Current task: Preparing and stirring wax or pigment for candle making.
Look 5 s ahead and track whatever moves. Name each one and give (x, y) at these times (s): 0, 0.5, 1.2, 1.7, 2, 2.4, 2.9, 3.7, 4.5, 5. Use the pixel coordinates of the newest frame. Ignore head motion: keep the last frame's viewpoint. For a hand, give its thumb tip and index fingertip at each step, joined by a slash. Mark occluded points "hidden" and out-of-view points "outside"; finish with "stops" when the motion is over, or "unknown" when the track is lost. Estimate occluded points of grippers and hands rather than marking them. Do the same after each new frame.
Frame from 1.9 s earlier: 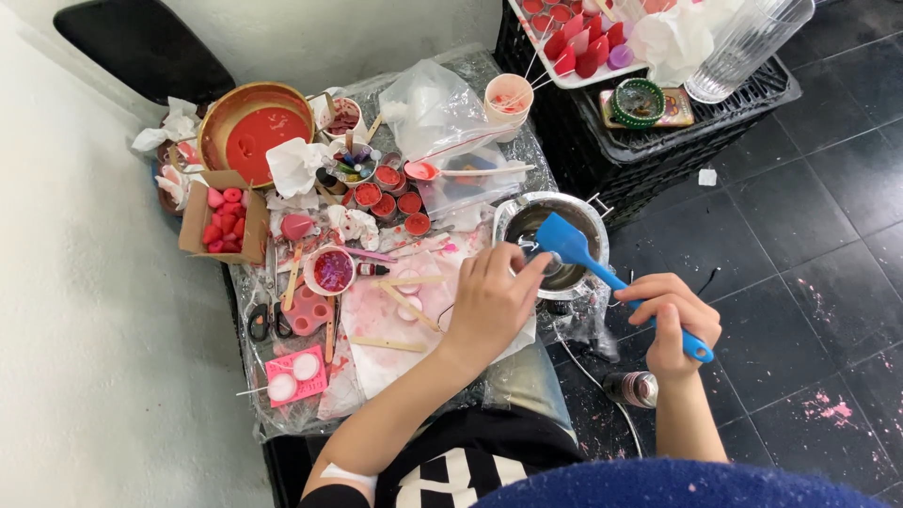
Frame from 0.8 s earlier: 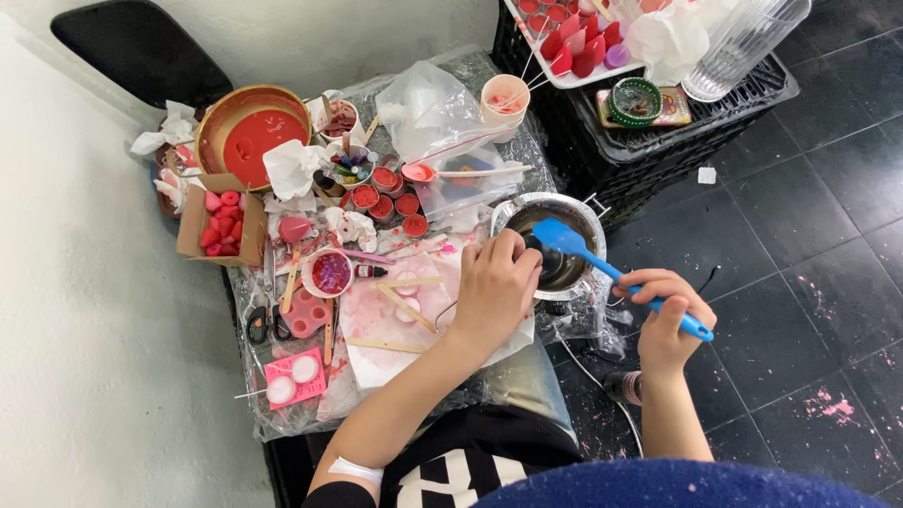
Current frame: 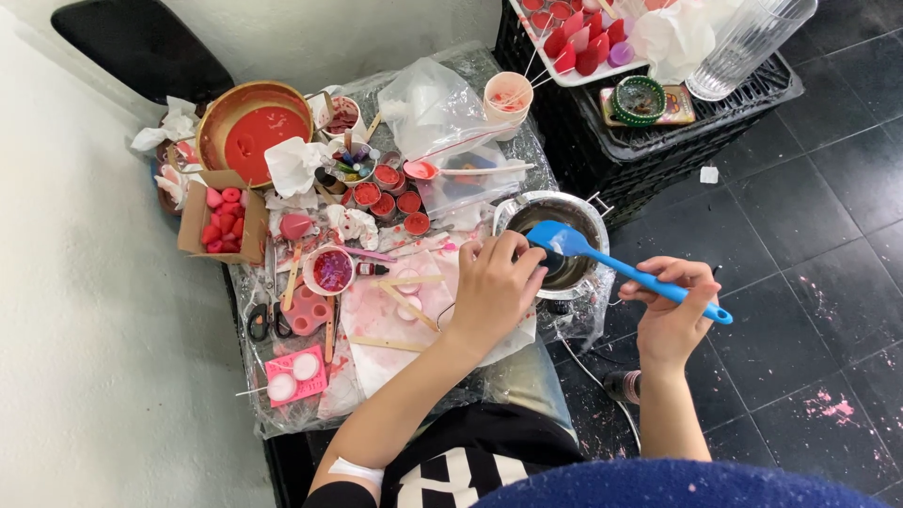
blue silicone spatula: (629, 272) (619, 272) (638, 277) (637, 273) (637, 271) (640, 276) (638, 276) (646, 280) (652, 274) (672, 263)
left hand: (544, 273)/(541, 258) (528, 290)/(508, 256) (546, 268)/(546, 265) (547, 265)/(558, 256) (547, 264)/(559, 253) (555, 260)/(552, 252) (555, 264)/(552, 257) (547, 262)/(553, 249) (544, 260)/(539, 253) (553, 267)/(546, 263)
right hand: (717, 287)/(668, 275) (648, 278)/(635, 274) (708, 281)/(674, 276) (712, 278)/(678, 276) (713, 274)/(678, 275) (717, 276)/(683, 277) (714, 278)/(680, 277) (713, 281)/(681, 279) (717, 280)/(689, 276) (712, 269)/(701, 260)

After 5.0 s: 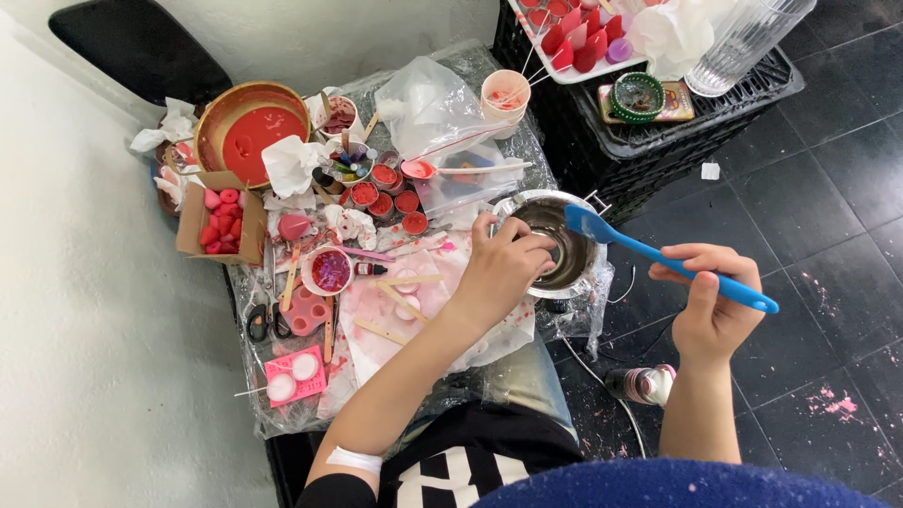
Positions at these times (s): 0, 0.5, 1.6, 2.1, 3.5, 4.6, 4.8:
blue silicone spatula: (669, 261) (662, 259) (611, 232) (600, 245) (622, 242) (640, 248) (646, 231)
left hand: (550, 267)/(543, 263) (544, 256)/(537, 250) (515, 306)/(490, 306) (516, 306)/(492, 308) (507, 305)/(483, 308) stops
right hand: (709, 267)/(698, 258) (681, 258)/(684, 254) (620, 244)/(620, 226) (595, 262)/(599, 247) (628, 234)/(626, 231) (663, 217)/(660, 224) (642, 222)/(671, 207)

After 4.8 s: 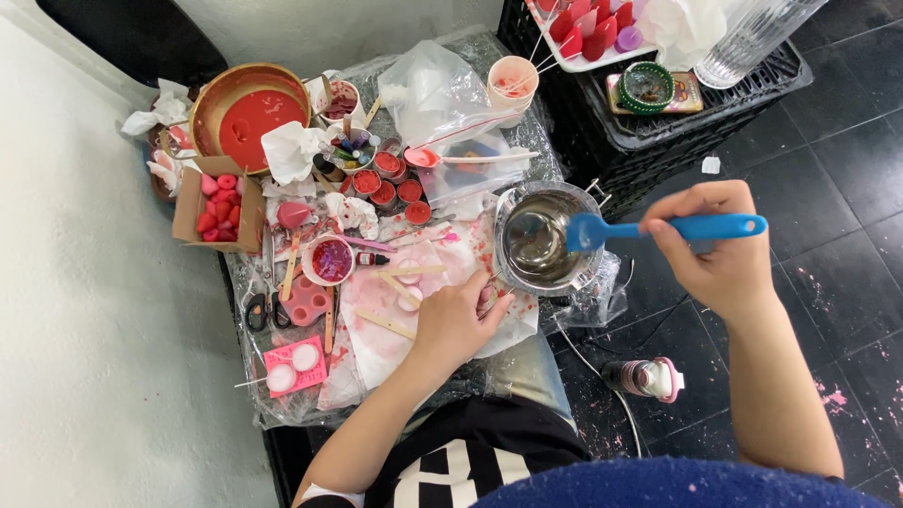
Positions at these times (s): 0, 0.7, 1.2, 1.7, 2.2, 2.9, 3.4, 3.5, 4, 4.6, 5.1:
blue silicone spatula: (660, 229) (637, 256) (620, 253) (607, 261) (618, 248) (619, 244) (616, 224) (621, 232) (594, 209) (580, 258) (593, 265)
right hand: (656, 219)/(687, 205) (634, 232)/(656, 242) (626, 232)/(643, 251) (615, 240)/(626, 263) (633, 229)/(647, 248) (627, 216)/(641, 236) (626, 194)/(635, 209) (630, 196)/(640, 215) (601, 175)/(611, 187) (586, 263)/(583, 256) (610, 262)/(595, 268)

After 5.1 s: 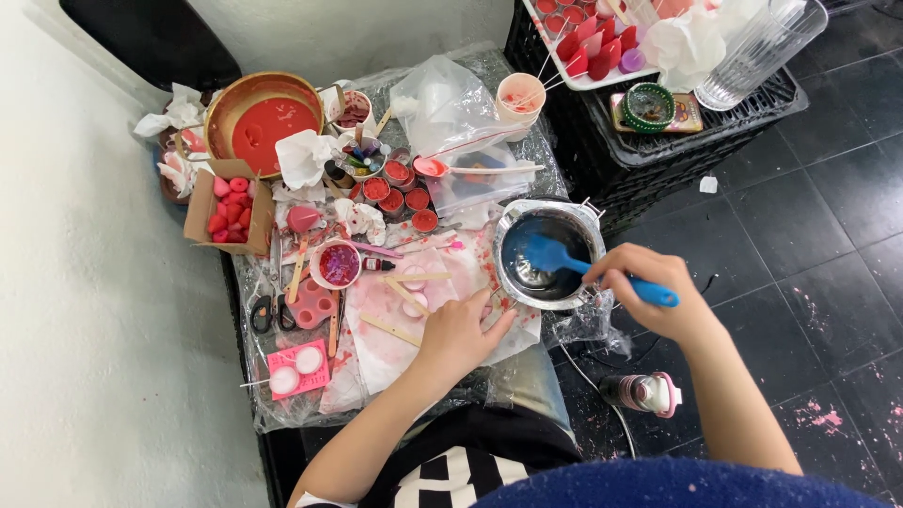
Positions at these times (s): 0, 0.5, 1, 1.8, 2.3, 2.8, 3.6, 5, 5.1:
blue silicone spatula: (598, 274) (621, 274) (602, 287) (648, 272) (616, 263) (619, 279) (629, 290) (572, 313) (566, 313)
right hand: (615, 271)/(600, 276) (636, 270)/(617, 281) (614, 297)/(601, 289) (642, 278)/(656, 270) (612, 265)/(611, 256) (623, 267)/(627, 268) (631, 276)/(638, 275) (580, 304)/(575, 310) (567, 305)/(566, 312)

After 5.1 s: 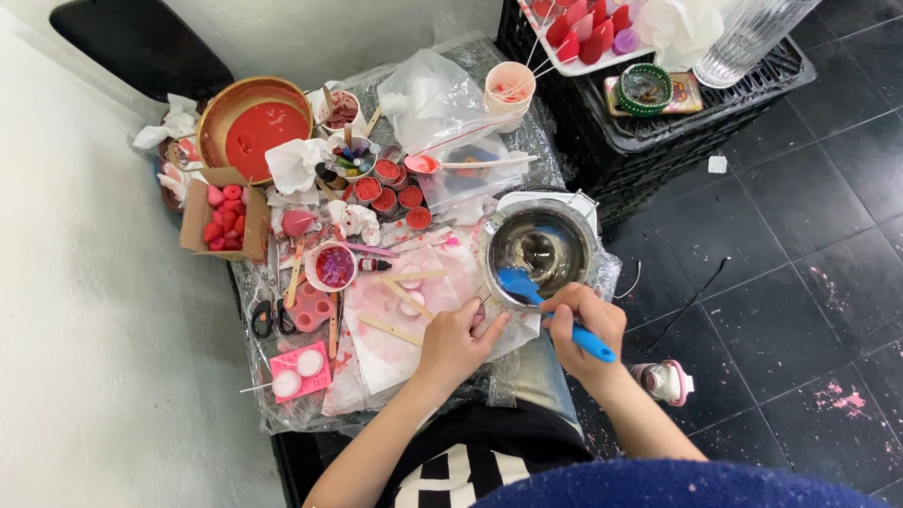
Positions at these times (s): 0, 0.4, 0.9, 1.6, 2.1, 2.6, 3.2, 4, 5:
blue silicone spatula: (555, 313) (587, 271) (608, 289) (587, 259) (611, 259) (617, 263) (622, 257) (636, 256) (622, 218)
left hand: (505, 319)/(476, 329) (505, 317)/(476, 328) (507, 315)/(477, 322) (510, 315)/(479, 320) (511, 315)/(480, 323) (518, 314)/(488, 310) (518, 321)/(494, 327) (513, 322)/(494, 310) (514, 318)/(487, 308)
right hand: (555, 305)/(555, 312) (594, 265)/(595, 262) (610, 292)/(603, 305) (617, 240)/(589, 256) (631, 231)/(614, 268) (624, 241)/(615, 274) (642, 224)/(624, 261) (635, 252)/(651, 240) (628, 208)/(633, 199)

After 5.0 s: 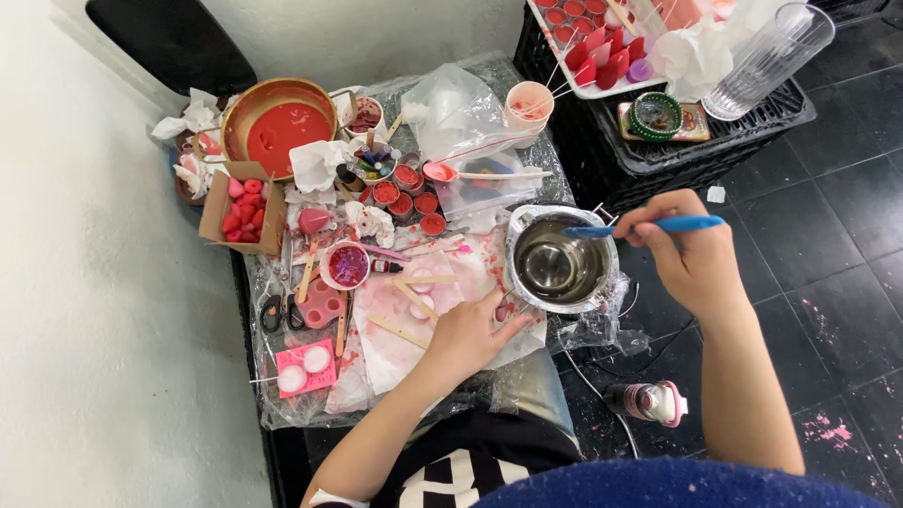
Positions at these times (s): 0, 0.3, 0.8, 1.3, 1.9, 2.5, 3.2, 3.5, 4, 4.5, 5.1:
blue silicone spatula: (641, 229) (631, 241) (629, 265) (633, 261) (605, 293) (640, 287) (653, 292) (664, 293) stops
left hand: (527, 320)/(500, 309) (522, 309)/(492, 317) (521, 309)/(495, 306) (521, 314)/(495, 310) (520, 311)/(494, 304) (531, 307)/(503, 263) (581, 283)/(577, 276) (565, 270)/(562, 265) (569, 278)/(568, 272) (565, 285)/(572, 271) (570, 276)/(571, 269)
right hand: (647, 220)/(653, 211) (632, 228)/(631, 230) (645, 234)/(635, 251) (643, 246)/(641, 250) (612, 275)/(606, 295) (689, 277)/(673, 283) (698, 283)/(682, 289) (713, 282)/(694, 289) stops

